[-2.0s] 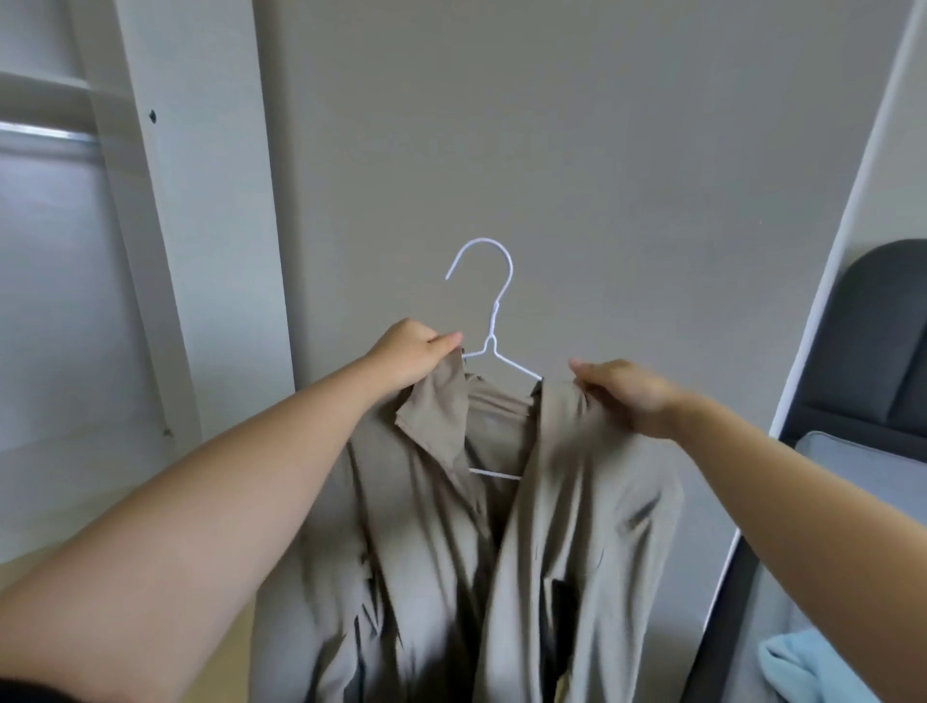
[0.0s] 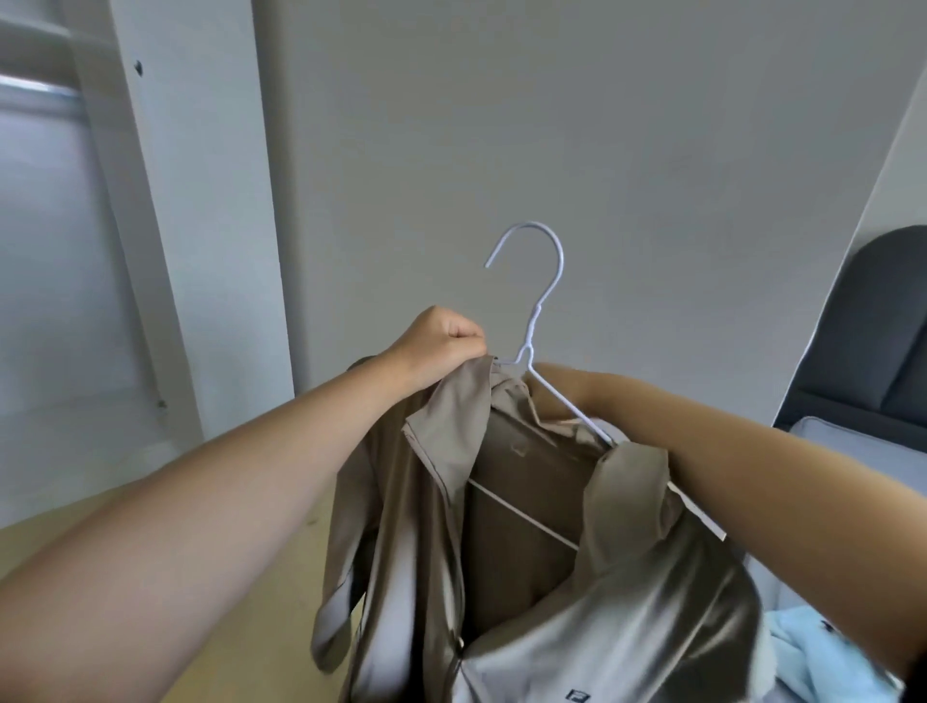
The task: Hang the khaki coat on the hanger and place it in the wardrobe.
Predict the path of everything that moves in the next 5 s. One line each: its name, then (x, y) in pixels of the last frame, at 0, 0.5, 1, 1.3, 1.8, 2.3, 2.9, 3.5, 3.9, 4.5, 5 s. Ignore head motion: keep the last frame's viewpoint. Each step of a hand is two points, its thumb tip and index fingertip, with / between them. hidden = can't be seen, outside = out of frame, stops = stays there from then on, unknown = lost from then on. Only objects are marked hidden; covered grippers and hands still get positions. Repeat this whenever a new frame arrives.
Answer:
khaki zip-up coat: (521, 565) (521, 563) (520, 577) (528, 569) (515, 561) (509, 524) (746, 497) outside outside outside outside
white wire hanger: (527, 352) (508, 348) (509, 352) (517, 356) (509, 353) (507, 298) (765, 68) outside outside (863, 617) (863, 617)
left hand: (479, 352)/(459, 368) (475, 343)/(451, 368) (478, 349)/(455, 364) (501, 356)/(445, 364) (485, 350)/(431, 367) (482, 316)/(457, 340) (634, 156)/(606, 186) outside (875, 551)/(847, 561) outside/(823, 686) outside
right hand: (525, 396)/(527, 400) (551, 378)/(551, 389) (553, 429)/(544, 426) (628, 340)/(621, 333) (564, 319)/(560, 323) (591, 348)/(618, 352) outside outside outside outside outside

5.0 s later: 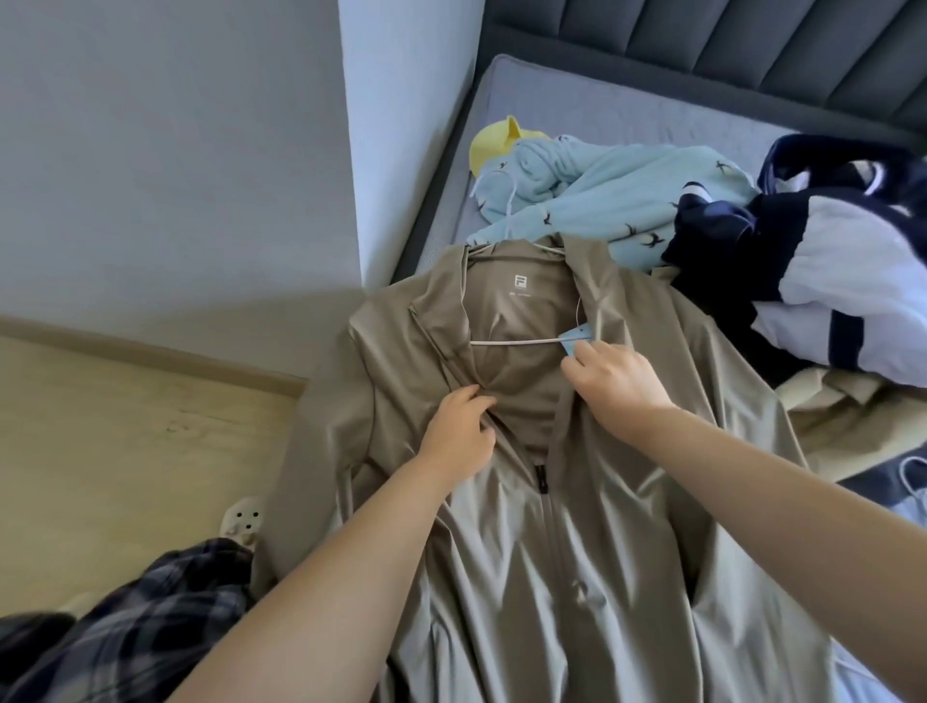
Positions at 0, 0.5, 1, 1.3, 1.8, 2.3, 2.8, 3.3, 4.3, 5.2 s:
khaki zip-up coat: (543, 486) (539, 499) (544, 498) (538, 493) (540, 489) (536, 510) (540, 518) (535, 495) (520, 489) (523, 485)
white wire hanger: (508, 239) (508, 239) (508, 239) (508, 239) (508, 239) (508, 239) (508, 239) (508, 239) (508, 239) (465, 112)
left hand: (484, 420)/(492, 388) (487, 420)/(505, 406) (563, 426)/(565, 433) (537, 414)/(532, 429) (527, 426)/(533, 429) (474, 464)/(474, 477) (547, 521)/(471, 436) (543, 509)/(480, 435) (495, 415)/(482, 451) (472, 317)/(456, 274)
right hand: (617, 391)/(597, 387) (601, 381)/(586, 388) (588, 358)/(566, 366) (585, 357)/(543, 361) (569, 269)/(551, 263) (525, 479)/(549, 466) (541, 490)/(543, 487) (526, 394)/(525, 396) (569, 277)/(581, 252) (627, 195)/(644, 204)

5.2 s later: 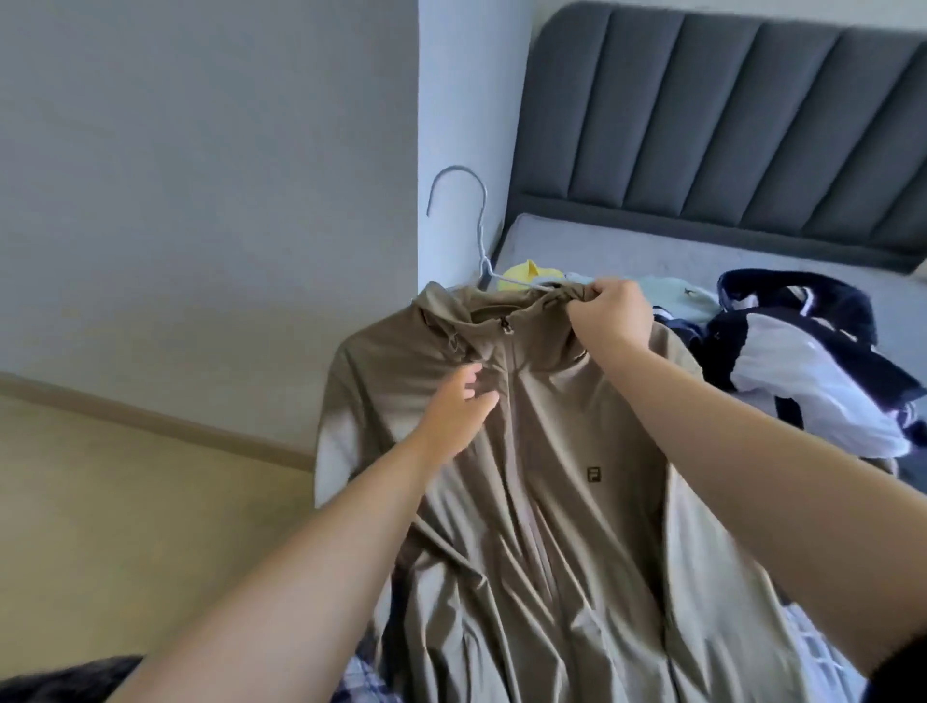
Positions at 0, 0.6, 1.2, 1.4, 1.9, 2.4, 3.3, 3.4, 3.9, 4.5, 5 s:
khaki zip-up coat: (529, 507) (254, 113) outside outside outside outside outside outside outside hidden hidden
white wire hanger: (485, 268) outside outside outside outside outside outside outside outside hidden hidden
left hand: (492, 390)/(481, 363) outside outside outside unknown
right hand: (584, 312)/(592, 317) outside outside outside outside outside outside outside outside unknown

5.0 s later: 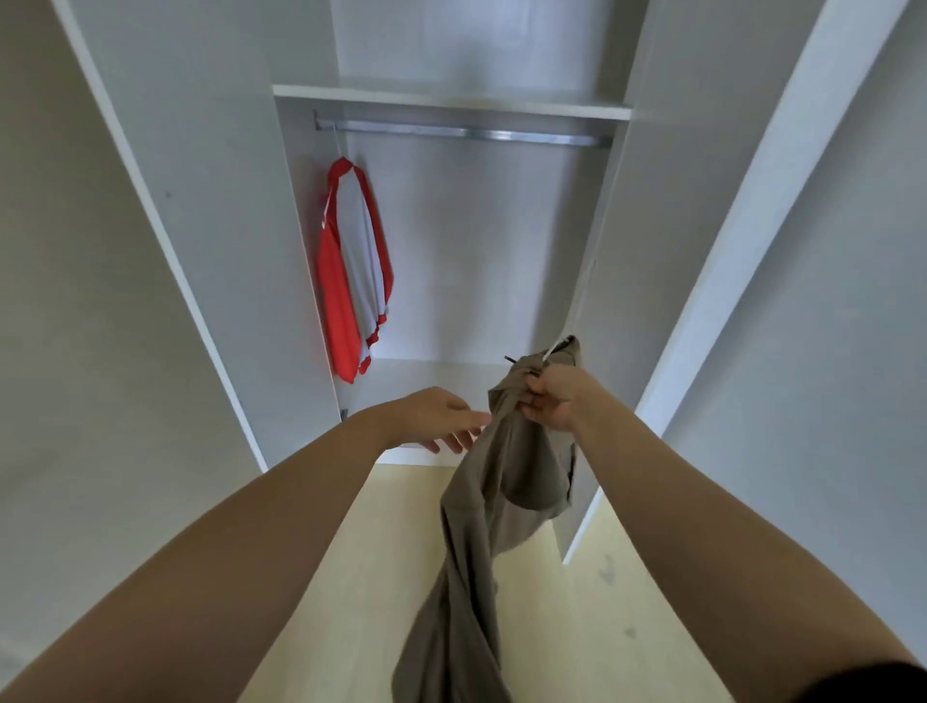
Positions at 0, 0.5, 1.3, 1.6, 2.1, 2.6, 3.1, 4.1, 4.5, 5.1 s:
khaki zip-up coat: (490, 500) (423, 362) (375, 250) (360, 230) (361, 227) (364, 215) (357, 199) hidden hidden hidden
white wire hanger: (555, 345) (474, 246) (393, 153) (378, 142) (368, 147) (366, 148) (361, 145) hidden hidden hidden
left hand: (487, 411)/(476, 436) (408, 288)/(408, 304) (358, 193)/(361, 201) (351, 182)/(346, 185) (349, 189)/(346, 191) (358, 205)/(357, 209) (399, 210)/(392, 182) (710, 491)/(747, 427) outside unknown
right hand: (533, 390)/(521, 372) (444, 276)/(441, 277) (387, 203)/(384, 197) (385, 198)/(381, 193) (374, 203)/(375, 203) (387, 220)/(380, 214) (420, 209)/(429, 202) (746, 503)/(841, 521) outside unknown

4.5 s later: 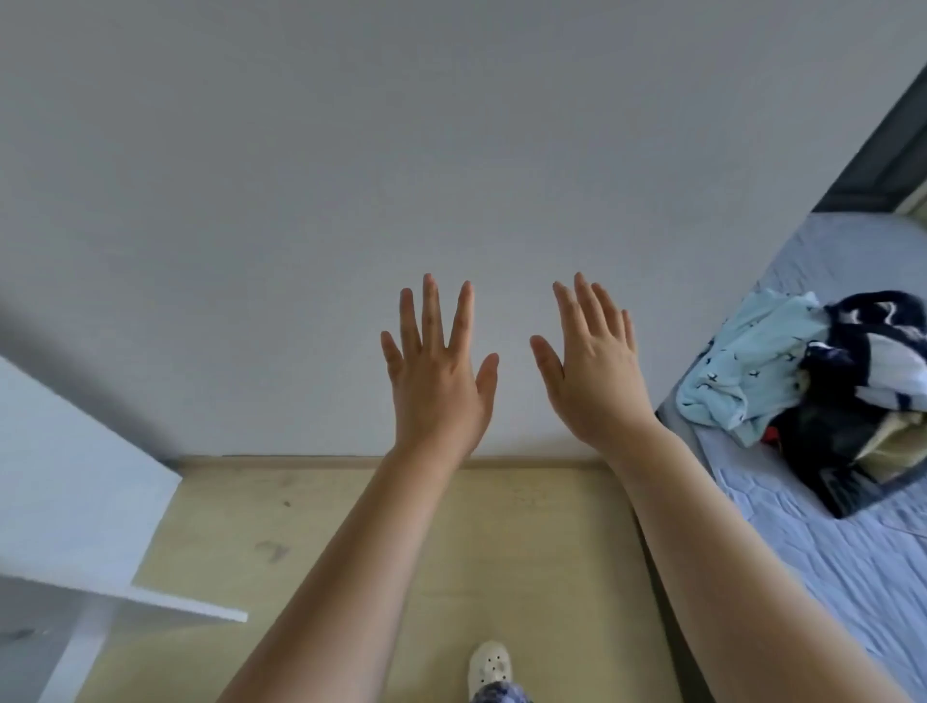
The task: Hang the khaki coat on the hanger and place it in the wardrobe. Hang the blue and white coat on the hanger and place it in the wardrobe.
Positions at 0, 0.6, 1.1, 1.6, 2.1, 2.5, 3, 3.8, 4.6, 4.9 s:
navy blue and white coat: (876, 351) (876, 351) (876, 351) (876, 351) (876, 351) (876, 351) (876, 351) (876, 351) (799, 440) (777, 440)
black and tan jacket: (855, 449) (855, 449) (855, 449) (855, 449) (855, 449) (855, 449) (904, 450) (916, 482) outside outside
left hand: (494, 348)/(459, 279) (672, 272)/(666, 218) (671, 325)/(659, 283) (639, 418)/(625, 388) (683, 447)/(671, 421) (776, 468)/(764, 441) (770, 498)/(744, 472) (764, 473)/(764, 471) (709, 460)/(723, 459) (733, 460)/(717, 456)
right hand: (536, 331)/(564, 280) (703, 264)/(714, 232) (704, 336)/(688, 296) (659, 418)/(649, 388) (702, 448)/(696, 419) (804, 472)/(800, 440) (836, 457)/(831, 441) (803, 469)/(799, 463) (791, 455)/(782, 438) (774, 473)/(775, 467)

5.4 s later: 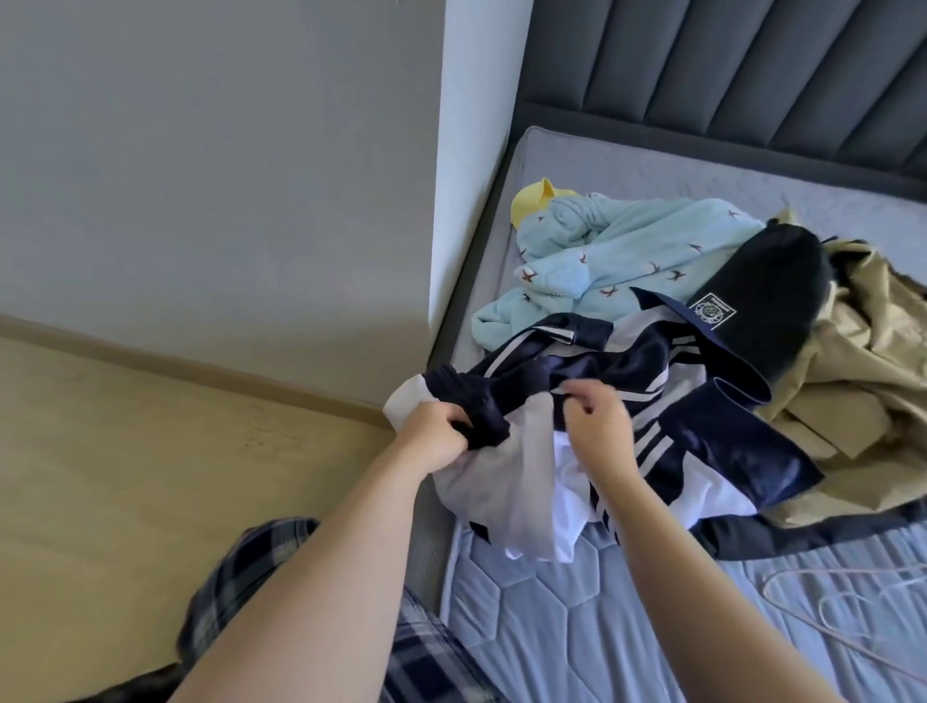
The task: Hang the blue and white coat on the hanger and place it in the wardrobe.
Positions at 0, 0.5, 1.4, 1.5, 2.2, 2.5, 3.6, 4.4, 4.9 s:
navy blue and white coat: (594, 428) (591, 455) (511, 465) (505, 456) (498, 471) (487, 459) (495, 479) (496, 487) (505, 474)
left hand: (452, 439)/(481, 435) (460, 414)/(454, 374) (412, 349)/(435, 355) (417, 344)/(451, 355) (429, 412)/(451, 388) (374, 398)/(384, 392) (446, 358)/(450, 395) (435, 384)/(429, 371) (513, 400)/(490, 412)
right hand: (568, 403)/(555, 392) (523, 473)/(525, 476) (510, 388)/(502, 380) (524, 372)/(520, 351) (518, 467)/(521, 447) (533, 408)/(567, 426) (510, 474)/(476, 471) (501, 402)/(494, 404) (515, 361)/(503, 354)

